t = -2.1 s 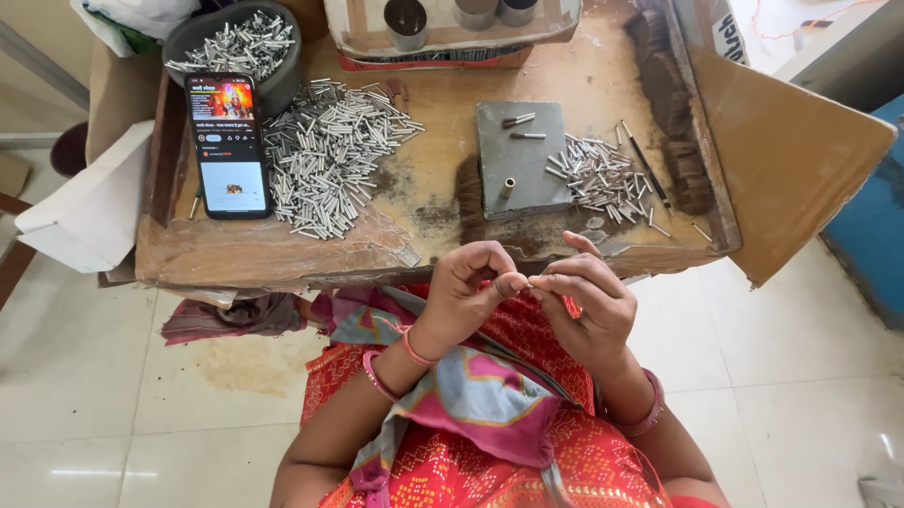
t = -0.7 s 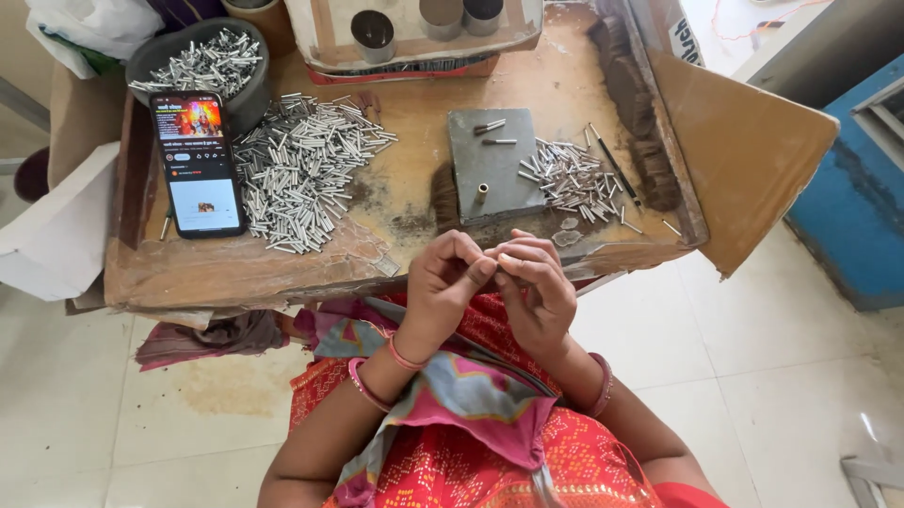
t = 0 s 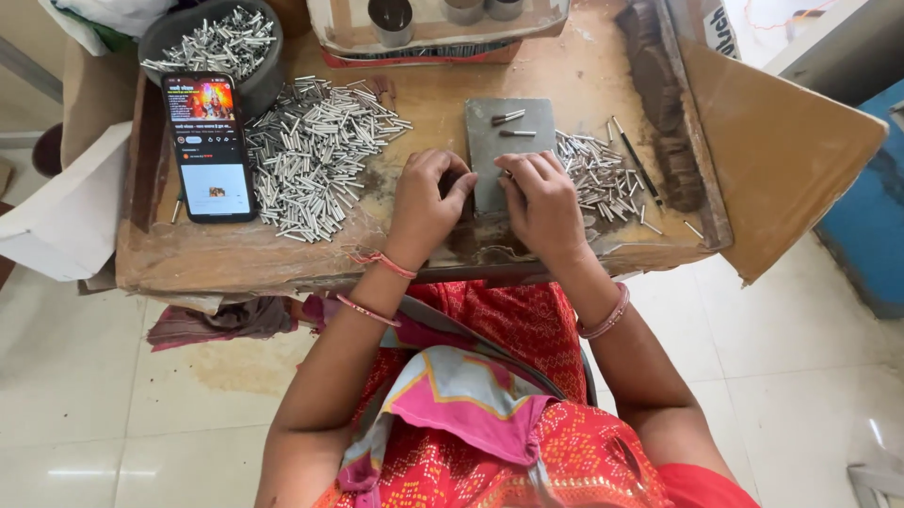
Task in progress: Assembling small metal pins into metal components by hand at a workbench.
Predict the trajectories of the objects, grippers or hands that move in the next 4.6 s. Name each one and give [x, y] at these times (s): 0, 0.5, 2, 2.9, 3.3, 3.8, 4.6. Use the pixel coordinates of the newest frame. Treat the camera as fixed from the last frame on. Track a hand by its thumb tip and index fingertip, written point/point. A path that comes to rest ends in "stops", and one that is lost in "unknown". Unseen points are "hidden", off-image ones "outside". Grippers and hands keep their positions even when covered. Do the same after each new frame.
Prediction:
small silver metal pin: hidden hidden hidden hidden hidden [513, 272] [502, 296]
left hand: [470, 182]/[460, 175] [419, 150]/[442, 150] [493, 247]/[490, 249] [366, 196]/[366, 182] [491, 248]/[497, 240] [499, 273]/[504, 262] [487, 304]/[499, 294]
right hand: [506, 179]/[500, 163] [463, 208]/[457, 196] [499, 262]/[508, 237] [507, 260]/[509, 254] [516, 255]/[516, 253] [531, 264]/[523, 264] [515, 300]/[513, 295]

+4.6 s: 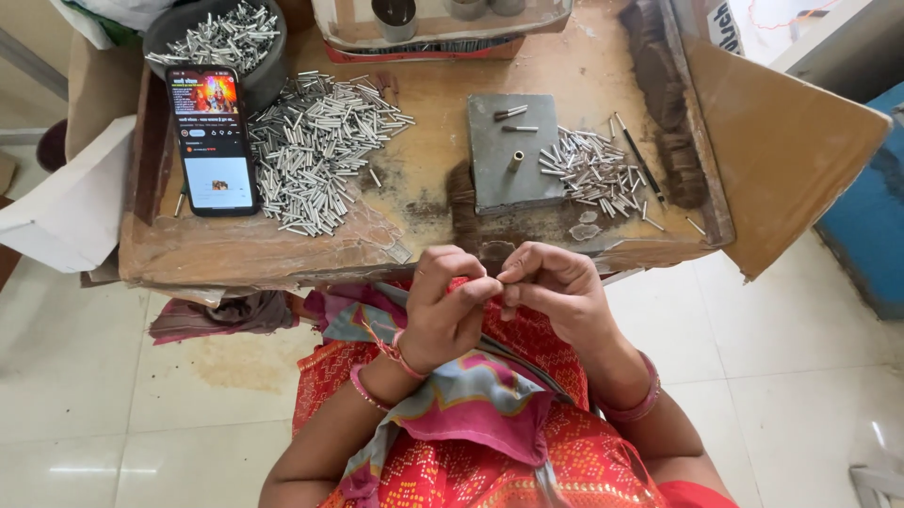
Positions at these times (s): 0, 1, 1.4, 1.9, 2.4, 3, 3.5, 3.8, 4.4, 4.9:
small silver metal pin: [500, 285] [503, 282] [505, 284] [514, 293] [516, 290] [515, 294] [524, 291] [519, 290] [508, 270] hidden
left hand: [485, 293]/[497, 283] [498, 286]/[488, 282] [497, 289]/[486, 284] [503, 294]/[499, 294] [509, 295]/[499, 289] [515, 294]/[500, 300] [519, 298]/[505, 305] [518, 293]/[499, 294] [508, 276]/[491, 279] [463, 187]/[460, 176]
right hand: [513, 290]/[512, 285] [521, 278]/[520, 274] [507, 290]/[507, 273] [519, 297]/[526, 273] [526, 291]/[532, 283] [523, 298]/[526, 288] [532, 290]/[539, 280] [527, 287]/[530, 282] [517, 268]/[513, 258] [543, 212]/[544, 196]

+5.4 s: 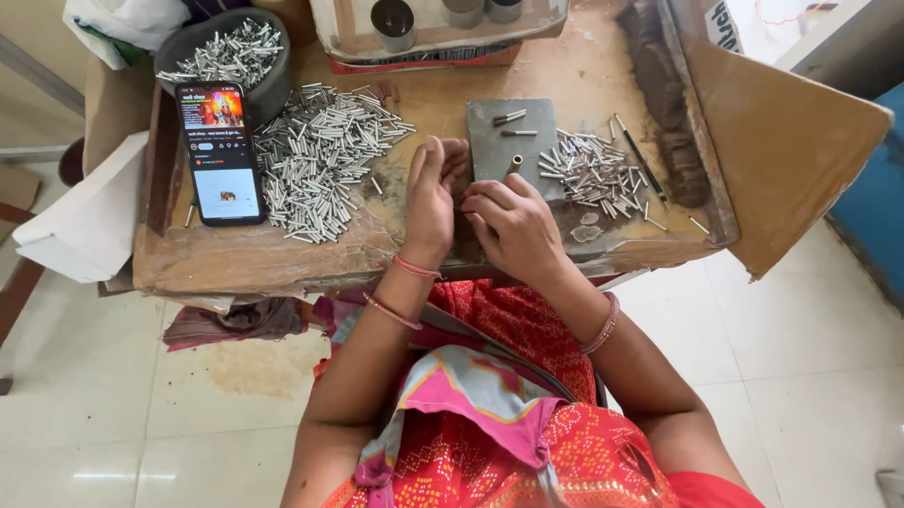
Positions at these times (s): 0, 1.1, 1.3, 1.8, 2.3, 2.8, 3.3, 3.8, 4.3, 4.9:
small silver metal pin: hidden hidden hidden [492, 261] [477, 261] [447, 245] hidden hidden hidden hidden
left hand: [428, 144]/[453, 146] [474, 242]/[473, 201] [481, 257]/[489, 249] [484, 262]/[481, 258] [465, 261]/[464, 259] [438, 245]/[432, 245] [481, 276]/[477, 268] [464, 235]/[463, 226] [445, 154]/[451, 128] [493, 209]/[447, 158]
right hand: [475, 214]/[468, 203] [500, 222]/[498, 220] [498, 252]/[494, 255] [495, 270]/[503, 251] [497, 257]/[500, 254] [469, 244]/[462, 219] [510, 269]/[508, 261] [561, 239]/[562, 234] stops

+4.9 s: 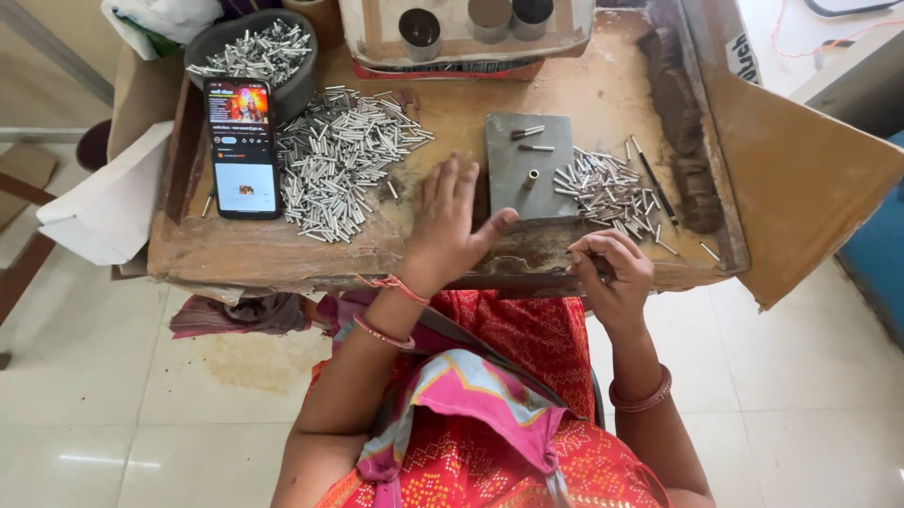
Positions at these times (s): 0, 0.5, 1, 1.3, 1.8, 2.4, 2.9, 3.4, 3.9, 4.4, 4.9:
small silver metal pin: [393, 189] hidden hidden hidden hidden [505, 305] [509, 305] [507, 313] [513, 316] [519, 312] [524, 314]
left hand: [511, 215]/[468, 161] [408, 197]/[405, 186] [518, 265]/[528, 257] [512, 273]/[518, 260] [484, 311]/[499, 294] [501, 310]/[493, 307] [505, 308]/[495, 306] [505, 311]/[498, 308] [516, 308]/[504, 311] [515, 306]/[506, 315] [519, 313]/[504, 314]
right hand: [575, 250]/[578, 247] [578, 250]/[578, 246] [543, 267]/[538, 260] [541, 267]/[530, 265] [517, 307]/[504, 293] [527, 308]/[526, 301] [522, 308]/[521, 299] [524, 312]/[520, 300] [525, 313]/[527, 303] [529, 308]/[536, 300] [529, 315]/[534, 309]

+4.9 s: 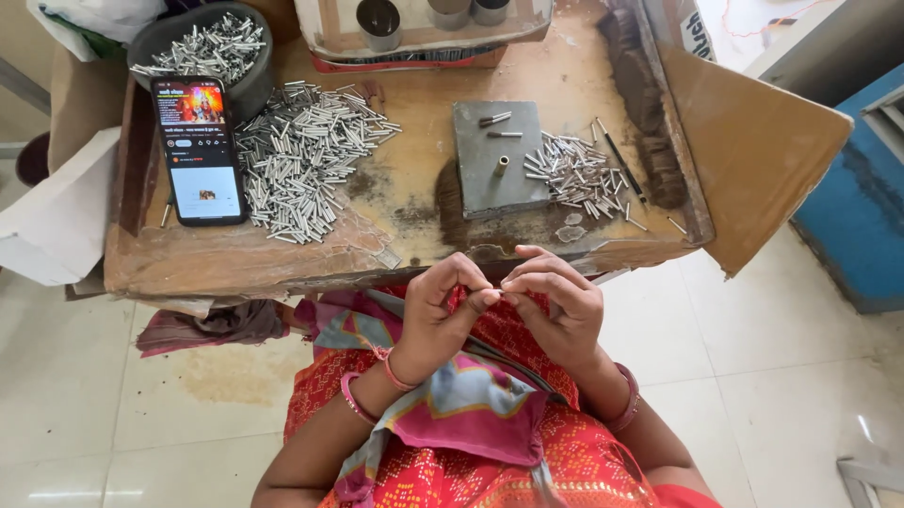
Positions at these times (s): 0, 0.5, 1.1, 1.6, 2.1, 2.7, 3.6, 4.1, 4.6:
small silver metal pin: [500, 291] [498, 244] hidden hidden hidden hidden [472, 240] [483, 248] hidden
left hand: [497, 293]/[482, 295] [493, 246]/[484, 255] [453, 150]/[445, 150] [402, 135]/[430, 135] [435, 190]/[434, 175] [441, 172]/[429, 154] [460, 242]/[477, 223] [470, 241]/[467, 239] [414, 203]/[414, 200]
right hand: [507, 294]/[511, 287] [504, 239]/[508, 236] [453, 240]/[450, 222] [453, 195]/[447, 183] [449, 186]/[448, 178] [474, 252]/[471, 244] [492, 244]/[490, 240] [476, 282]/[482, 266] [500, 244]/[498, 238]

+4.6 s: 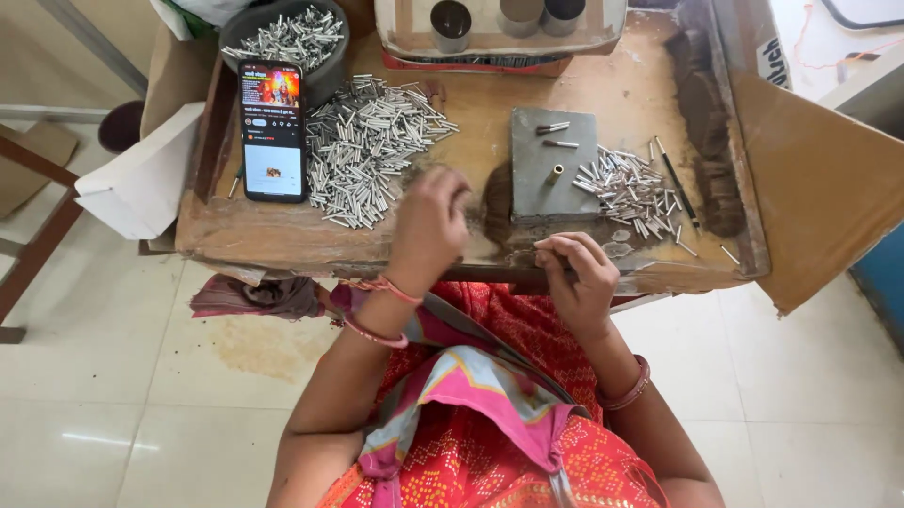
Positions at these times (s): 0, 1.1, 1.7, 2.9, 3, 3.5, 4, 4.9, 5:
small silver metal pin: hidden hidden hidden [544, 280] [543, 278] [543, 289] [531, 302] stops
left hand: [465, 199]/[466, 196] [484, 223]/[492, 211] [529, 258]/[540, 245] [538, 286]/[531, 281] [536, 283]/[527, 280] [533, 294]/[525, 287] [525, 302]/[515, 304] [534, 306]/[520, 306] [534, 306]/[521, 305]
right hand: [547, 249]/[545, 242] [539, 248]/[539, 246] [556, 252]/[546, 255] [562, 286]/[559, 278] [556, 281]/[557, 276] [561, 295]/[561, 284] [536, 307]/[538, 291] [538, 312]/[546, 303] [542, 309]/[550, 298]

